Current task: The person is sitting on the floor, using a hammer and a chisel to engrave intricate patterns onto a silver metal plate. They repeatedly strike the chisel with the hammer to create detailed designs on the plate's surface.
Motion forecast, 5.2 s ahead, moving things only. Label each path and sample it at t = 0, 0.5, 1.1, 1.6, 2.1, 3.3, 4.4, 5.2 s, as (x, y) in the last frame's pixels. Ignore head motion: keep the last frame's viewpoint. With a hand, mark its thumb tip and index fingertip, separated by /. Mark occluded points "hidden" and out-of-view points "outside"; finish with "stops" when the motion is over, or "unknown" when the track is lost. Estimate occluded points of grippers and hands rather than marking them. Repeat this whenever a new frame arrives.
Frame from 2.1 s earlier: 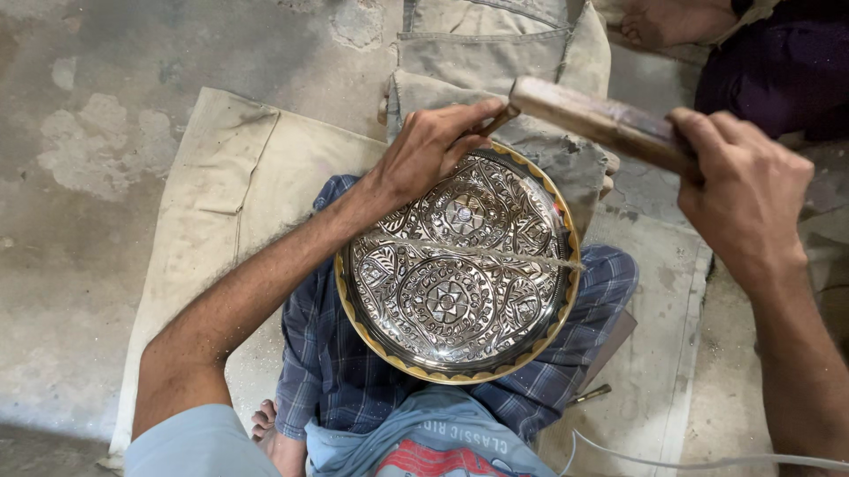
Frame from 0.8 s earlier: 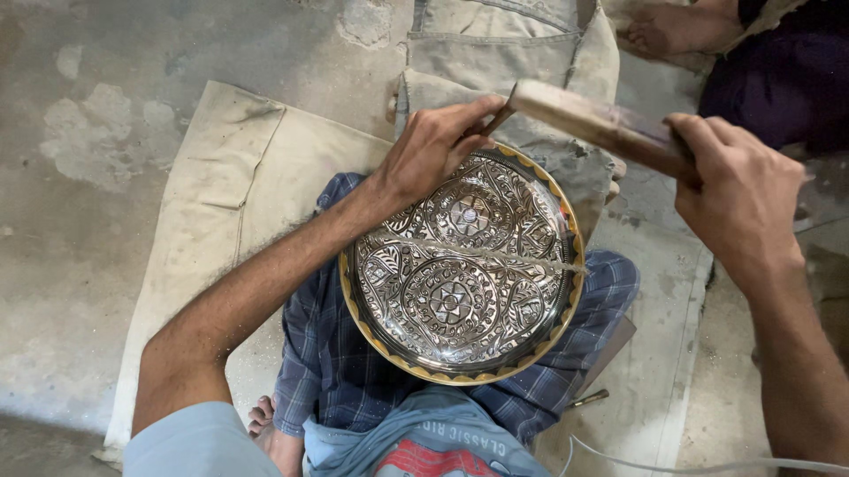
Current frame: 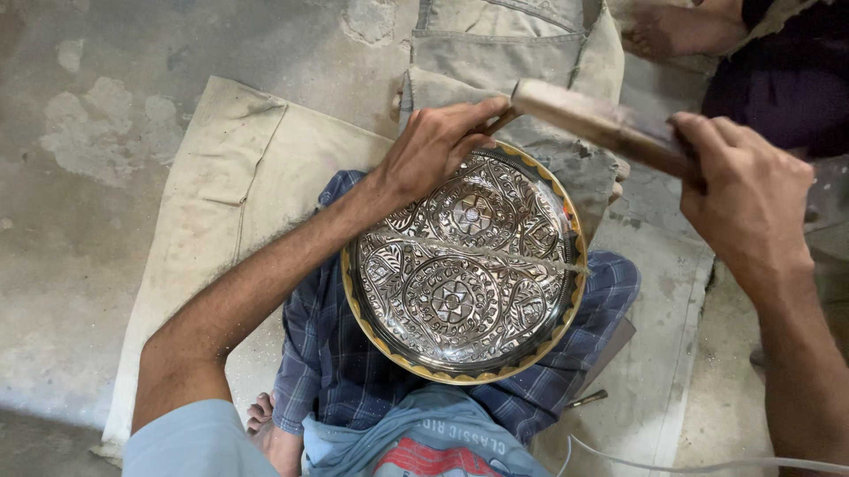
wooden mallet stick: (639, 135) (652, 133) (646, 127) (634, 136) (659, 106) (632, 124) stops
metal chisel: (492, 127) (491, 126) (487, 124) (486, 127) (485, 125) (478, 123) (474, 123) (469, 119)
left hand: (485, 141)/(502, 102) (484, 139)/(503, 99) (480, 139)/(497, 99) (479, 138)/(495, 103) (477, 139)/(496, 101) (473, 135)/(488, 99) (469, 135)/(486, 98) (465, 135)/(478, 99)
right hand: (697, 164)/(684, 127) (681, 162)/(680, 115) (697, 152)/(691, 112) (687, 165)/(671, 120) (669, 162)/(685, 109) (688, 148)/(679, 108) (688, 152)/(676, 110) (683, 161)/(667, 112)

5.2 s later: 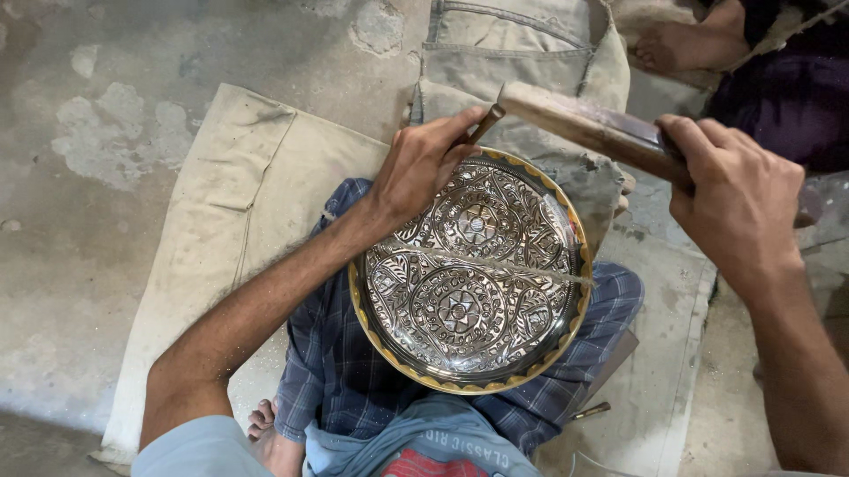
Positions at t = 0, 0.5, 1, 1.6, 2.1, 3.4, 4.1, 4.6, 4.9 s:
wooden mallet stick: (630, 140) (625, 151) (658, 115) (621, 146) (639, 125) (618, 123) (611, 135) (642, 101) (645, 106)
left hand: (472, 147)/(485, 112) (469, 144)/(479, 113) (467, 145)/(476, 112) (462, 141)/(474, 110) (461, 151)/(472, 112) (456, 145)/(466, 114) stops
right hand: (686, 177)/(671, 129) (669, 176)/(658, 137) (661, 167)/(677, 122) (678, 180)/(660, 136) (652, 171)/(663, 119) (662, 156)/(661, 110) (657, 167)/(645, 123) (639, 155)/(653, 115) (640, 157)/(649, 111)

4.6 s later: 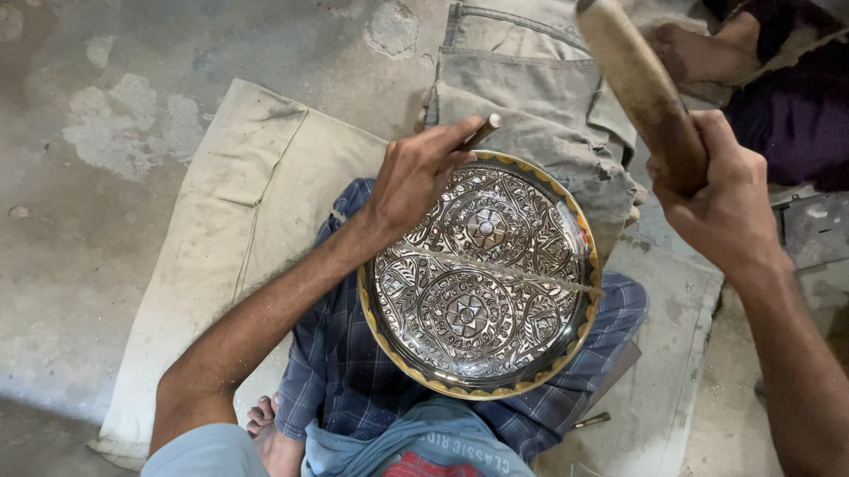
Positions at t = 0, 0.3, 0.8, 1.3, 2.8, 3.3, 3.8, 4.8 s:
wooden mallet stick: (659, 113) (661, 118) (644, 176) (606, 184) (648, 237) (692, 242) (701, 236) (733, 224)
metal chisel: (474, 139) (474, 138) (318, 185) (345, 312) (315, 173) (579, 127) (594, 166) (584, 178)
left hand: (466, 151)/(477, 120) (467, 154)/(475, 118) (343, 188)/(340, 183) (377, 312)/(364, 326) (336, 174)/(336, 160) (580, 145)/(592, 99) (578, 177)/(615, 144) (567, 189)/(604, 162)
right hand: (654, 166)/(670, 127) (654, 169)/(666, 123) (620, 231)/(638, 199) (587, 243)/(612, 200) (613, 293)/(632, 249) (649, 287)/(672, 265) (662, 281)/(688, 261) (737, 276)/(778, 227)

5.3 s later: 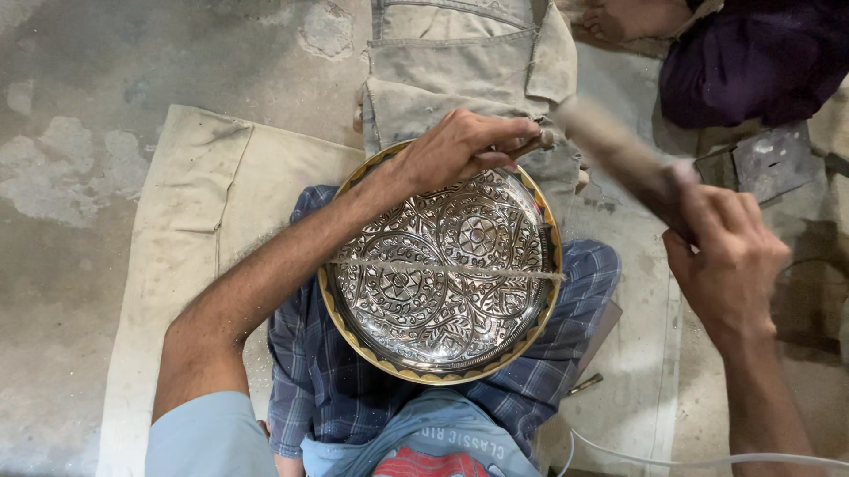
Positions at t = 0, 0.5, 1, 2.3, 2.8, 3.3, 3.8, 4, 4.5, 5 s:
wooden mallet stick: (653, 183) (663, 183) (655, 183) (686, 160) (677, 164) (671, 163) (661, 165) (664, 166) (661, 161) (653, 158)
metal chisel: (524, 148) (526, 151) (524, 148) (520, 150) (518, 149) (516, 148) (513, 145) stops
left hand: (517, 164)/(543, 132) (511, 165)/(544, 134) (511, 164)/(539, 129) (510, 165)/(536, 130) (506, 166)/(530, 135) (503, 165)/(528, 134) (501, 160)/(526, 126) stops
right hand: (671, 228)/(682, 175) (683, 226)/(693, 174) (680, 228)/(676, 174) (697, 208)/(726, 140) (694, 198)/(708, 132) (697, 203)/(709, 140) (691, 200)/(688, 137) (699, 183)/(676, 140) (702, 174)/(670, 135) (693, 176)/(665, 140)

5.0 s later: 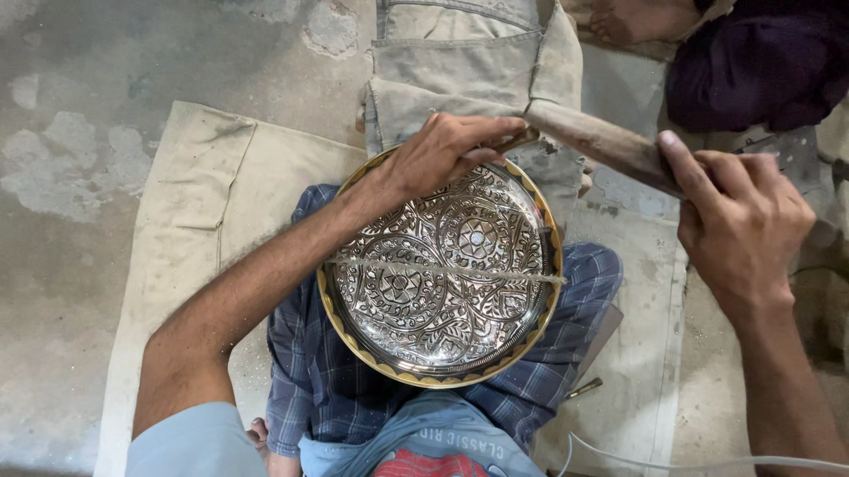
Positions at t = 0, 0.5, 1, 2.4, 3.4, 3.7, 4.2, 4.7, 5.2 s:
wooden mallet stick: (657, 162) (656, 164) (652, 163) (654, 151) (653, 153) (659, 143) (655, 145) stops
metal chisel: (511, 143) (509, 143) (506, 143) (501, 139) (495, 137) stops
left hand: (501, 159)/(524, 126) (498, 159)/(519, 125) (499, 159)/(521, 125) (492, 154)/(511, 127) (486, 153)/(505, 120) (486, 154)/(504, 120) (485, 154)/(503, 119) stops
right hand: (696, 181)/(669, 144) (687, 181)/(667, 142) (682, 189)/(663, 146) (696, 178)/(676, 129) (694, 172)/(667, 134) (694, 177)/(693, 115) (691, 170)/(679, 119) (693, 167)/(669, 126) (691, 161)/(662, 124)

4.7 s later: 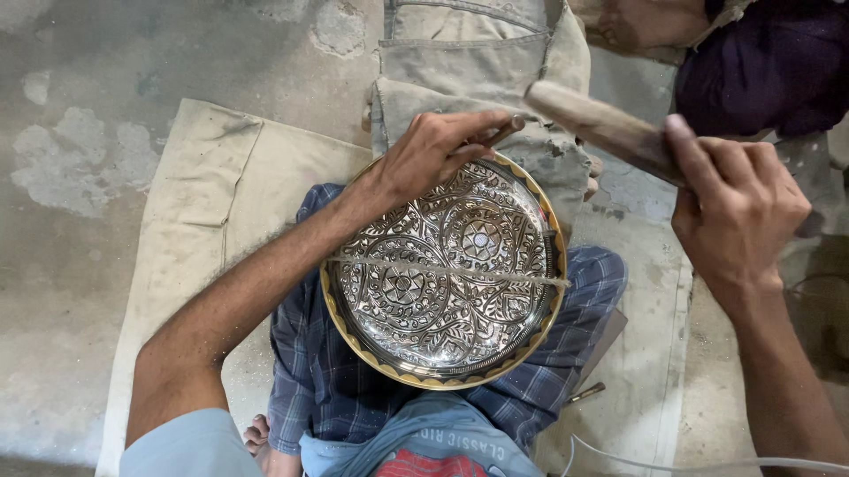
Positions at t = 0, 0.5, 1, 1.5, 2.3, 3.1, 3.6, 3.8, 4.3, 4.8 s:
wooden mallet stick: (659, 151) (657, 150) (653, 153) (656, 147) (644, 149) (648, 147) (645, 149) (666, 123) (680, 110) (684, 110)
left hand: (488, 150)/(507, 116) (487, 151)/(507, 113) (484, 151)/(505, 117) (485, 151)/(506, 112) (479, 151)/(496, 109) (479, 153)/(498, 116) (475, 150)/(497, 115) (474, 150)/(491, 107) stops
right hand: (699, 170)/(676, 128) (698, 164)/(668, 126) (685, 165)/(662, 131) (680, 176)/(669, 125) (680, 161)/(650, 123) (691, 163)/(659, 126) (675, 159)/(654, 124) (673, 170)/(700, 106) (668, 162)/(687, 100) (668, 161)/(706, 96)

